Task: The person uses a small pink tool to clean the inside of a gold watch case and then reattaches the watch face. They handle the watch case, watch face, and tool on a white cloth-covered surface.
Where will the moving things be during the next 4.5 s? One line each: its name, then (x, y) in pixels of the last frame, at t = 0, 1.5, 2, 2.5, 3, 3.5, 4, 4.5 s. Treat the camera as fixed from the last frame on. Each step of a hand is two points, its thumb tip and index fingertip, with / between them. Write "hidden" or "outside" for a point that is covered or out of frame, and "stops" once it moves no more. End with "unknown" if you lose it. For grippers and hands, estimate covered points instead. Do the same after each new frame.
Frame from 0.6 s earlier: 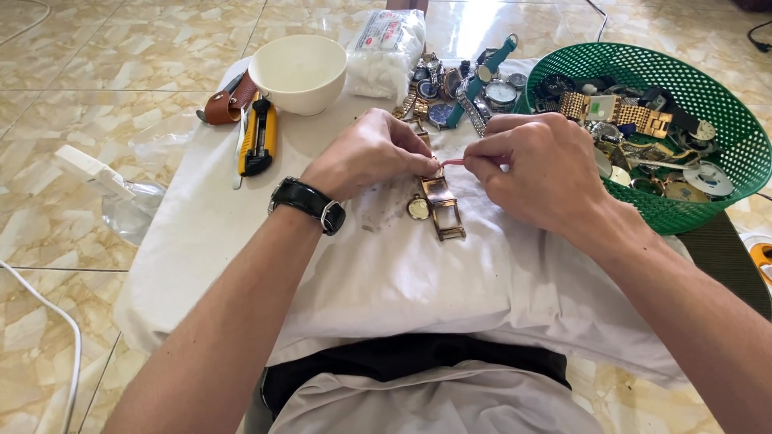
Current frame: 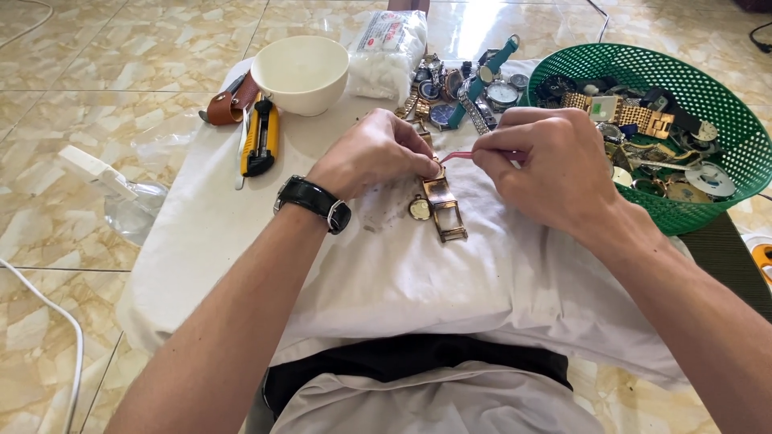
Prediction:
gold wristwatch: (434, 181) (433, 175) (435, 180) (439, 160) (443, 142) stops
pink tweezers: (480, 156) (492, 176) (474, 173) (482, 147) (502, 84) (484, 80) (473, 91) (470, 95)
left hand: (442, 178)/(435, 168) (435, 165)/(432, 158) (443, 169)/(431, 149) (429, 173)/(446, 142) (459, 169)/(444, 128) (460, 176)/(451, 82) (462, 178)/(462, 113) (461, 177)/(458, 117)
right hand: (484, 154)/(471, 154) (483, 172)/(475, 163) (441, 194)/(473, 193) (462, 175)/(466, 182) (463, 104)/(471, 101) (458, 92)/(452, 111) (453, 103)/(446, 114) (450, 108)/(449, 121)

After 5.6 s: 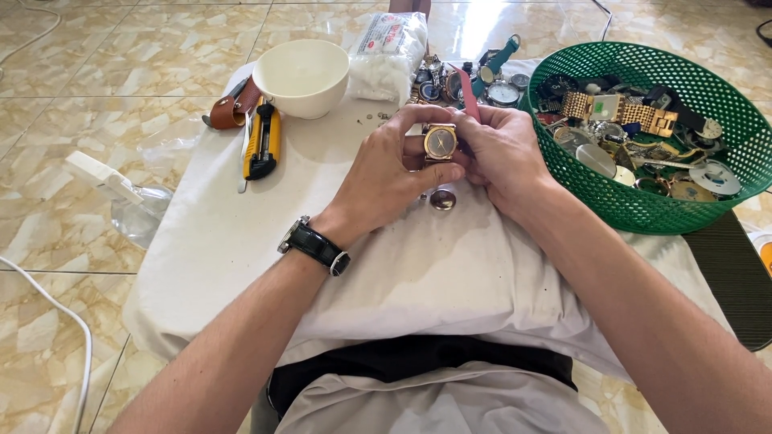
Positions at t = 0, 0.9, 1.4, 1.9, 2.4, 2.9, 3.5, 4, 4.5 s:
gold wristwatch: (440, 142) (439, 142) (439, 139) (427, 133) (422, 140) (419, 164) (419, 167) (416, 164) (392, 171)
pink tweezers: (468, 95) (479, 92) (503, 81) (504, 86) (504, 95) (482, 132) (486, 145) (467, 147) (420, 136)
left hand: (463, 175)/(455, 119) (462, 171)/(437, 114) (463, 162)/(440, 124) (457, 141)/(439, 129) (433, 172)/(421, 130) (400, 190)/(399, 165) (412, 184)/(405, 163) (396, 161)/(395, 149) (398, 143)/(396, 126)
right hand: (448, 107)/(445, 121) (450, 99)/(451, 116) (477, 84)/(467, 96) (461, 98)/(469, 87) (452, 114)/(462, 98) (460, 156)/(458, 145) (467, 152)/(474, 136) (453, 148)/(456, 134) (424, 132)/(427, 138)

